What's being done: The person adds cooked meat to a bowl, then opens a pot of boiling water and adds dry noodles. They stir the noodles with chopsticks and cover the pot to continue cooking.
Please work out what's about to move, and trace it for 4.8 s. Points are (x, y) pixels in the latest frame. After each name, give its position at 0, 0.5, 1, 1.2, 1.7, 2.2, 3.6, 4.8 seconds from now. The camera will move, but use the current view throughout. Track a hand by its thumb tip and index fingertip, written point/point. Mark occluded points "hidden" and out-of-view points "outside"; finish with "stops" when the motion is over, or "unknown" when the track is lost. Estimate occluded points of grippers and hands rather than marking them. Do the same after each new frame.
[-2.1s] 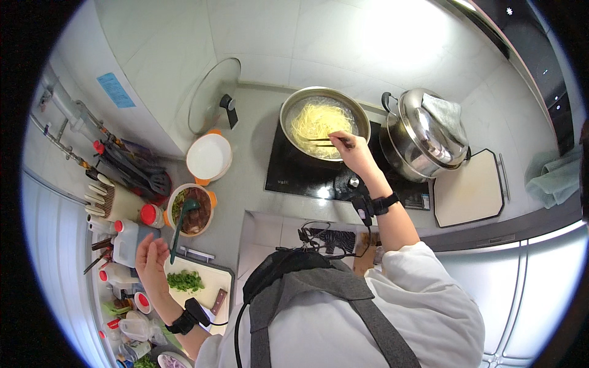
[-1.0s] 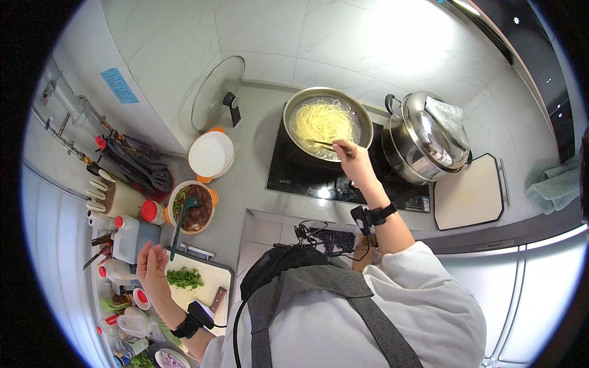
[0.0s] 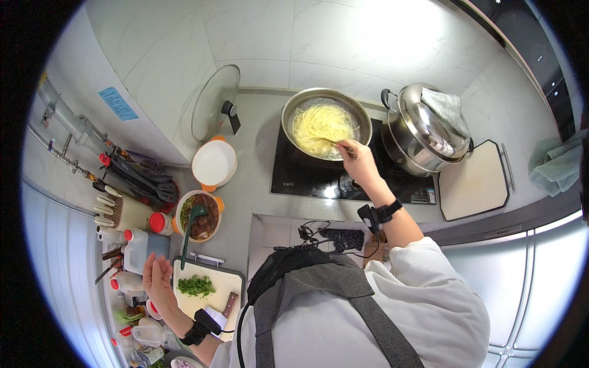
pair of dark chopsticks: (335, 144) (339, 144) (336, 145) (326, 148) (329, 147) (335, 152) (366, 171) (365, 172)
left hand: (153, 263)/(152, 253) (153, 261)/(152, 251) (156, 264)/(155, 255) (156, 265)/(155, 256) (157, 265)/(155, 255) (157, 269)/(155, 259) (186, 269)/(184, 260) (246, 166)/(238, 156)
right hand: (337, 147)/(337, 144) (339, 145)/(340, 143) (335, 147)/(334, 146) (328, 152)/(327, 149) (331, 152)/(328, 147) (334, 157)/(332, 153) (370, 185)/(369, 176) (375, 192)/(374, 183)

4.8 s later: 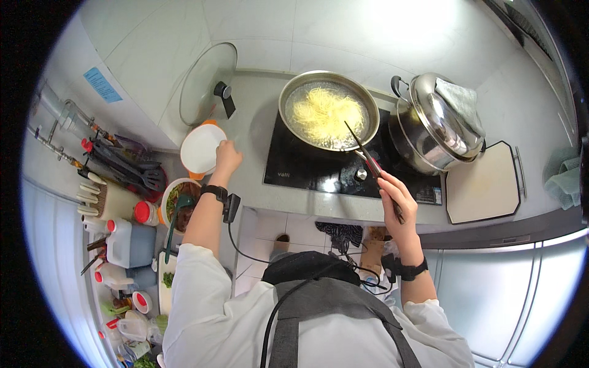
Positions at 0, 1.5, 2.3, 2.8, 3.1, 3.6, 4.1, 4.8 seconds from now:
pair of dark chopsticks: (372, 166) (361, 150) (360, 148) (358, 147) (369, 154) (387, 181) (419, 202) (432, 212)
glass lid with black handle: (209, 85) (222, 89) (227, 88) (225, 71) (224, 56) (280, 44) (336, 89) (339, 109)
left hand: (239, 154)/(231, 142) (236, 116)/(234, 116) (240, 115)/(236, 116) (238, 101)/(231, 102) (230, 95)/(222, 94) (248, 83)/(240, 76) (292, 91)/(286, 84) (313, 93)/(308, 85)
right hand: (382, 190)/(382, 180) (371, 184)/(369, 170) (367, 185)/(367, 168) (366, 181)/(365, 167) (374, 181)/(375, 168) (391, 193)/(391, 185) (422, 219)/(424, 212) (431, 233)/(435, 226)

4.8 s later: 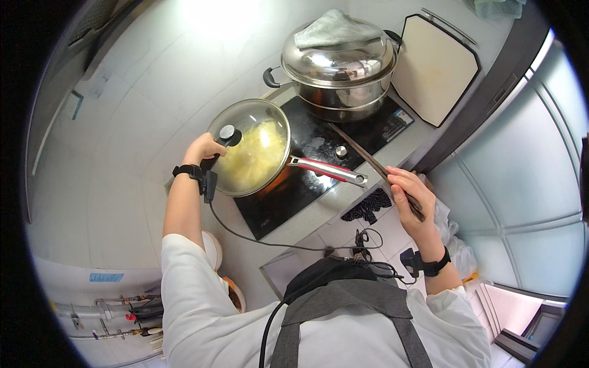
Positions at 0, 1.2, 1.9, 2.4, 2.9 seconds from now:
pair of dark chopsticks: (377, 167) (381, 163) (381, 163) (368, 164) (341, 160)
left hand: (222, 154)/(214, 152) (218, 156)/(213, 154) (217, 157)/(214, 155) (201, 149)/(192, 140) (183, 274)/(176, 269)
right hand: (394, 187)/(392, 177) (395, 182)/(394, 173) (395, 180)/(393, 170) (386, 178)/(382, 169) (371, 172)/(362, 164)

